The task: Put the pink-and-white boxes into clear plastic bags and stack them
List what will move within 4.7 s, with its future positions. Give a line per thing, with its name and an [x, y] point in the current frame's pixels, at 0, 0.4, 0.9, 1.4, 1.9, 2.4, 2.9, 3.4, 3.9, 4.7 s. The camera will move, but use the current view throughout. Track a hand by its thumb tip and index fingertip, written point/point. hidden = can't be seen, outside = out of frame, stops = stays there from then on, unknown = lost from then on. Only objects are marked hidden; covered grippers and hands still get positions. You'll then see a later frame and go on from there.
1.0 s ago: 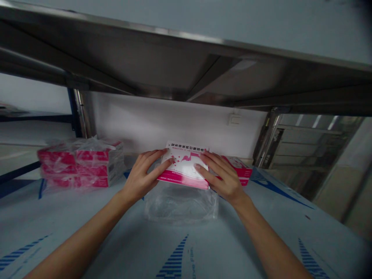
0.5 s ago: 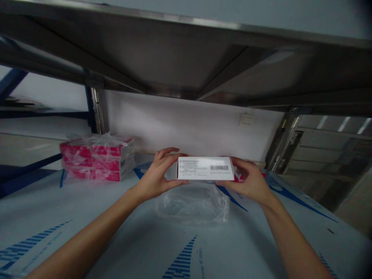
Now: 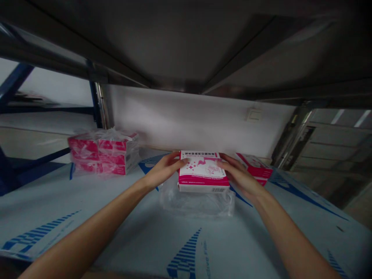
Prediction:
pink-and-white box: [203, 172] [204, 180] [198, 193] [193, 200] stops
clear plastic bag: [196, 200] [196, 200] [196, 200] [197, 188] [199, 186] [197, 190] [197, 190] [193, 191] stops
left hand: [187, 160]/[192, 155] [191, 172]/[192, 158] [191, 180]/[189, 180] [180, 172]/[174, 173] [195, 180]/[199, 162] [196, 167]/[197, 179] [197, 166]/[198, 178] [191, 161]/[192, 168] [194, 168]/[193, 172] [197, 170]/[197, 189]
right hand: [218, 163]/[212, 153] [219, 180]/[211, 160] [211, 194]/[202, 181] [228, 172]/[222, 161] [216, 169]/[218, 165] [203, 179]/[203, 176] [200, 179]/[206, 179] [197, 188]/[190, 183] [194, 181]/[194, 174] [195, 178]/[194, 169]

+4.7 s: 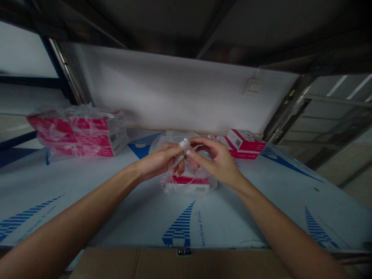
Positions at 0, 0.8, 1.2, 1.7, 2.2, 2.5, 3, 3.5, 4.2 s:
pink-and-white box: [189, 177] [189, 177] [189, 177] [189, 177] [189, 177] [189, 177] [181, 178] [71, 193] outside
clear plastic bag: [187, 170] [183, 169] [184, 171] [185, 172] [189, 169] [188, 172] [181, 172] [85, 183] [9, 176]
left hand: [191, 146]/[191, 166] [183, 140]/[185, 147] [192, 155]/[187, 153] [190, 161]/[183, 146] [189, 181]/[203, 147] [173, 202]/[199, 157] [162, 189]/[184, 150] [64, 179]/[72, 160] [15, 198]/[23, 162]
right hand: [189, 154]/[187, 145] [186, 164]/[179, 158] [188, 165]/[179, 164] [194, 157]/[188, 158] [188, 151]/[186, 153] [192, 156]/[188, 156] [190, 178]/[177, 158] [100, 191]/[109, 156] [14, 202]/[38, 162]

